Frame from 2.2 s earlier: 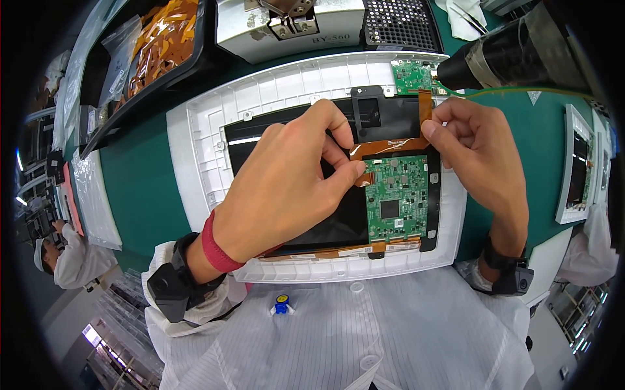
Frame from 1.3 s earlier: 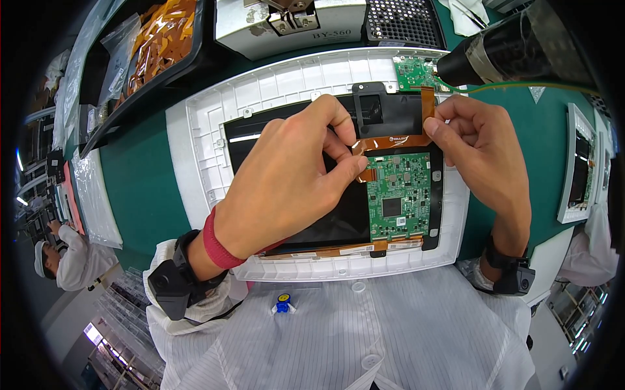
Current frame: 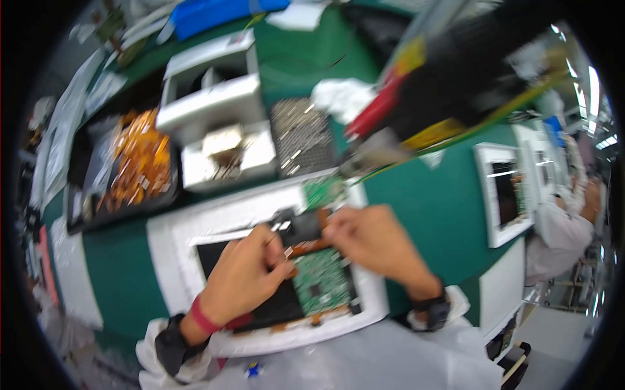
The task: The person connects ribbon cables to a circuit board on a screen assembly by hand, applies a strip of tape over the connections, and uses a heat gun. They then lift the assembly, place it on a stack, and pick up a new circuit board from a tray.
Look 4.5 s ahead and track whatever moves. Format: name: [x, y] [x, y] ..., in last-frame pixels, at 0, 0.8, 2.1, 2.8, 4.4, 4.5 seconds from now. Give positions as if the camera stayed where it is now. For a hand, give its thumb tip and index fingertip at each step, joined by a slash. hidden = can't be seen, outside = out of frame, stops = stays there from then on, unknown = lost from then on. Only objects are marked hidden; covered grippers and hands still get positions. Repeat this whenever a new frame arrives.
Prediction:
left hand: [291, 265]/[273, 255] [288, 263]/[269, 253] [300, 264]/[286, 261] [282, 294]/[293, 270] [278, 277]/[288, 246] [279, 272]/[287, 242]
right hand: [331, 231]/[337, 232] [325, 224]/[329, 223] [332, 224]/[341, 226] [334, 223]/[341, 227] [338, 211]/[352, 235] [338, 212]/[352, 237]

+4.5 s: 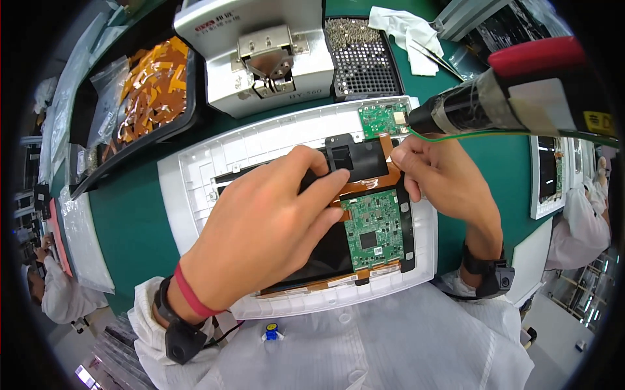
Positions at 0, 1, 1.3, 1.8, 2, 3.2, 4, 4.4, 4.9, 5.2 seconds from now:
left hand: [325, 219]/[339, 181] [383, 170]/[364, 142] [381, 173]/[365, 144] [380, 173]/[362, 147] [379, 172]/[362, 148] [347, 156]/[340, 144] [350, 156]/[350, 143] [350, 158]/[350, 145] stops
right hand: [396, 150]/[407, 181] [395, 159]/[396, 178] [396, 164]/[398, 177] [404, 175]/[394, 154] [401, 176]/[391, 153] [397, 160]/[391, 147] stops

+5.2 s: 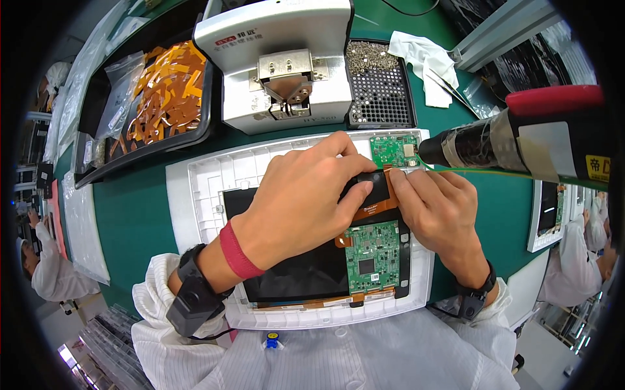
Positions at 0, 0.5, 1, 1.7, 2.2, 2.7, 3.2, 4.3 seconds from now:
white-framed screen assembly: [314, 235] [314, 235] [314, 235] [314, 235] [318, 236] [313, 233] [321, 267] [519, 247]
left hand: [361, 188]/[363, 171] [364, 190]/[380, 170] [354, 193]/[377, 170] [298, 171]/[300, 162] [222, 231]/[209, 242] [209, 223]/[203, 213] [204, 266]/[193, 240] [451, 271]/[454, 226]
right hand: [403, 187]/[400, 175] [403, 187]/[403, 178] [414, 185]/[414, 173] [399, 165]/[419, 175] [422, 219]/[435, 226] [408, 227]/[416, 232] [411, 260]/[418, 264] [536, 314]/[536, 297]

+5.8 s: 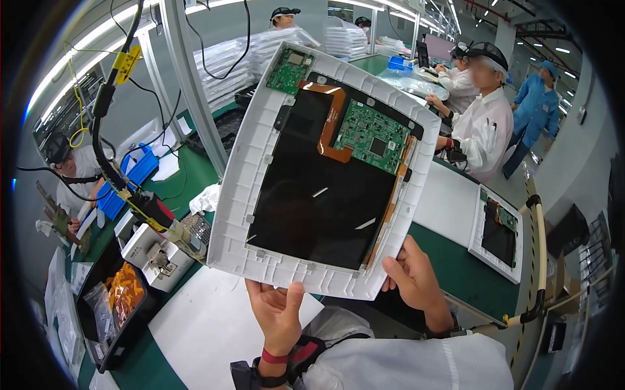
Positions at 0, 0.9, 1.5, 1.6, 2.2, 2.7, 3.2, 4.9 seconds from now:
white-framed screen assembly: [327, 175] [379, 194] [461, 201] [455, 200] [437, 198] [433, 205] hidden hidden
left hand: [298, 283]/[257, 254] [368, 291]/[345, 261] [377, 337]/[377, 326] [370, 336]/[368, 325] [355, 334]/[352, 324] [359, 336]/[357, 329] outside [194, 378]/[196, 384]
right hand: [385, 258]/[384, 247] [428, 241]/[424, 249] [495, 231]/[492, 239] [492, 227]/[489, 234] [470, 219]/[474, 223] [446, 211]/[452, 211] [274, 304]/[279, 296] unknown

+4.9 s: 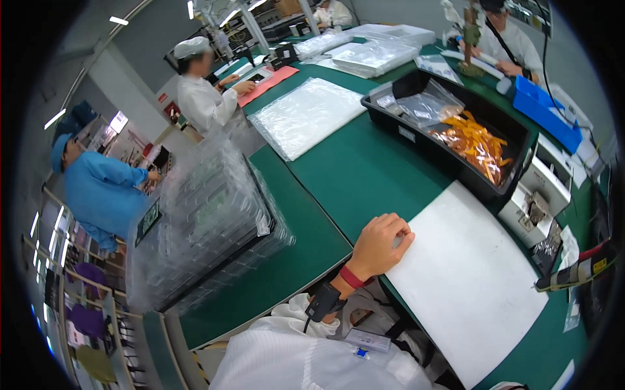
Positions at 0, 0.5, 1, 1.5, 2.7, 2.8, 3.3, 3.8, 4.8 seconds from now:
left hand: [412, 235]/[404, 236] [404, 232]/[396, 233] [402, 235]/[395, 236] [397, 239]/[391, 240] [406, 242]/[401, 240] [406, 244]/[400, 241] [395, 245]/[389, 242] [395, 245]/[388, 243] [381, 225]/[370, 223]

